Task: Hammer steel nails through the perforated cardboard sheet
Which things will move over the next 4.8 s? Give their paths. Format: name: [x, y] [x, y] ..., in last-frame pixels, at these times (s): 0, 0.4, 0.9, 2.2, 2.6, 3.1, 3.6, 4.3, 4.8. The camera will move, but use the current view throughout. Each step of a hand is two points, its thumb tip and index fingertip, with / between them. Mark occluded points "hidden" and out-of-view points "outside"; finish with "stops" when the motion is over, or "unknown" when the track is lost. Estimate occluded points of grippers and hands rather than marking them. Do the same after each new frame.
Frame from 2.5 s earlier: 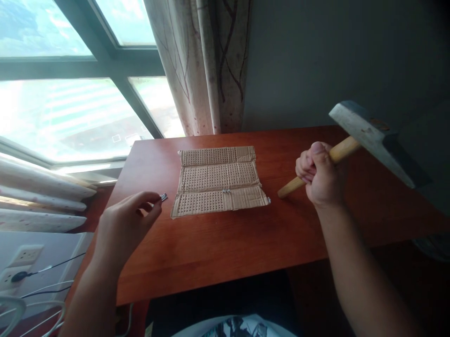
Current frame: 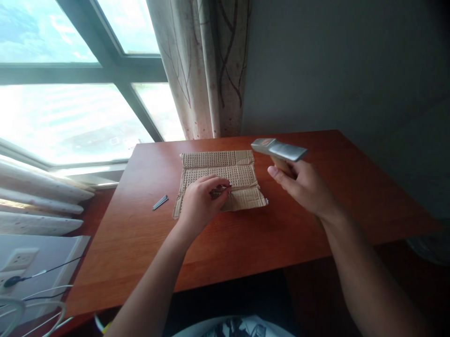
hammer with wooden handle: [281, 159] [256, 177] [255, 179] [257, 175] [252, 181] [255, 176] [254, 180] [252, 182] [252, 184]
right hand: [267, 170]/[277, 177] [253, 187]/[272, 199] [254, 186]/[270, 198] [255, 184]/[270, 197] [252, 189]/[266, 201] [253, 186]/[266, 198] [254, 189]/[267, 201] [252, 190]/[266, 201] [251, 190]/[261, 201]

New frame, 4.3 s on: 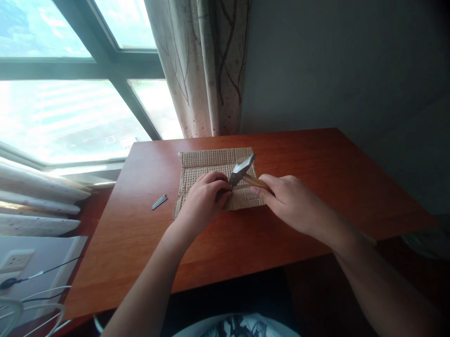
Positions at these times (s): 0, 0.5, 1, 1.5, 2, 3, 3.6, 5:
hammer with wooden handle: [254, 181] [254, 183] [252, 185] [251, 186] [252, 188] [253, 188] [253, 189] [336, 153]
left hand: [230, 192]/[233, 193] [230, 191]/[233, 192] [229, 190]/[233, 192] [229, 191]/[231, 192] [228, 193]/[232, 193] [228, 190]/[232, 192] [227, 191]/[230, 193] [161, 205]/[161, 204]
right hand: [254, 189]/[268, 200] [253, 189]/[263, 200] [251, 191]/[261, 203] [250, 192]/[259, 203] [251, 192]/[257, 204] [253, 194]/[257, 203] [253, 194]/[256, 203] [309, 149]/[309, 173]

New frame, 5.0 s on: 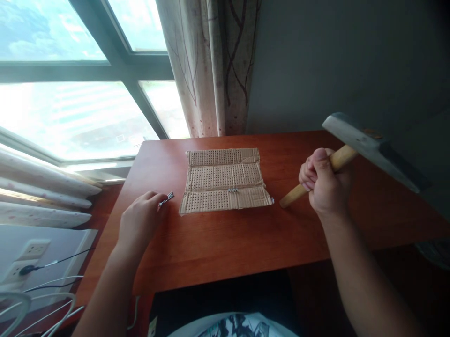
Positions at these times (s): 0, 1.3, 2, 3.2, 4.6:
hammer with wooden handle: [346, 154] [281, 169] [275, 178] [281, 179] [274, 180]
steel nail: [167, 198] [178, 193] [183, 197] [241, 187] [242, 186]
left hand: [167, 202]/[167, 201] [179, 195]/[183, 196] [183, 200]/[186, 199] [239, 189]/[242, 187] [240, 191]/[243, 193]
right hand: [317, 149]/[317, 173] [269, 174]/[275, 187] [263, 182]/[265, 192] [269, 185]/[276, 198] [269, 187]/[283, 203]

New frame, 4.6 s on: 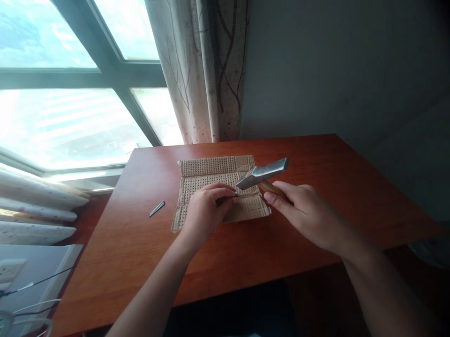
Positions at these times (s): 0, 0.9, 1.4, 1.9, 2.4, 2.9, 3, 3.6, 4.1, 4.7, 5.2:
hammer with wooden handle: [268, 186] [260, 189] [260, 188] [259, 188] [257, 192] [255, 194] [258, 193] [257, 197] [308, 165] [334, 155] [331, 155]
steel nail: [236, 193] [236, 197] [236, 199] [234, 198] [235, 199] stops
left hand: [235, 198]/[238, 201] [234, 199]/[238, 202] [235, 205]/[237, 200] [231, 202]/[235, 202] [231, 202]/[235, 202] [231, 202]/[235, 202] [231, 202]/[235, 202] [231, 202]/[235, 201] [231, 203]/[236, 195] [157, 208]/[154, 207] [163, 207]/[160, 211]
right hand: [263, 194]/[278, 210] [257, 197]/[271, 213] [258, 197]/[270, 213] [256, 197]/[269, 212] [255, 199]/[266, 213] [254, 200]/[267, 215] [255, 200]/[267, 215] [256, 203]/[267, 218] [282, 166]/[292, 180] [306, 149]/[308, 172] [300, 152]/[305, 174]

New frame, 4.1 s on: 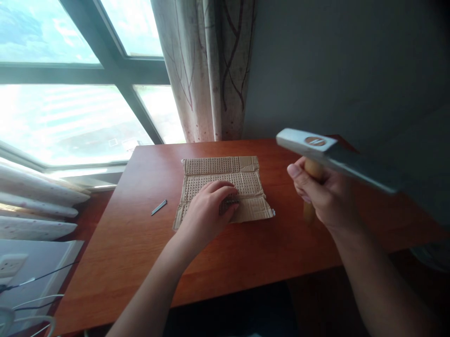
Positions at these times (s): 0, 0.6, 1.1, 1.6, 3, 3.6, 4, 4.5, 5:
hammer with wooden handle: [316, 167] [343, 157] [340, 157] [337, 157] [341, 159] [341, 160] [340, 160] [297, 173] [272, 182]
steel nail: hidden hidden [166, 201] [161, 194] [242, 194] stops
left hand: [234, 203]/[240, 195] [160, 207]/[157, 205] [166, 205]/[162, 210] [161, 199]/[160, 198] [238, 198]/[241, 198] stops
right hand: [289, 166]/[298, 181] [314, 150]/[315, 174] [307, 153]/[312, 175] [307, 152]/[313, 175] [310, 154]/[315, 177] [310, 154]/[315, 177] [311, 155]/[315, 177] [283, 178]/[290, 187] [270, 191]/[289, 207]

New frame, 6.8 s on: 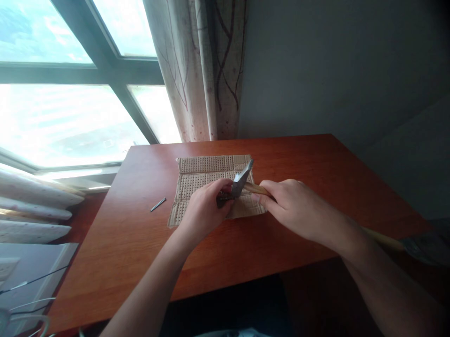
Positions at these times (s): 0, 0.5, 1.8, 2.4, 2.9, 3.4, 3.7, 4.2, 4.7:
hammer with wooden handle: [254, 188] [254, 189] [326, 165] [329, 166] [336, 167] [336, 169] [334, 169] [333, 170] [325, 173]
steel nail: hidden hidden [164, 201] [152, 190] [234, 190] stops
left hand: [229, 202]/[234, 193] [229, 202]/[234, 190] [164, 203]/[161, 208] [157, 193]/[153, 192] [233, 195]/[234, 195] stops
right hand: [255, 194]/[268, 207] [254, 196]/[266, 206] [301, 164]/[309, 186] [304, 165]/[310, 186] [309, 166]/[315, 189] [309, 167]/[314, 188] [308, 168]/[314, 190] [307, 168]/[312, 190] [300, 173]/[306, 194]

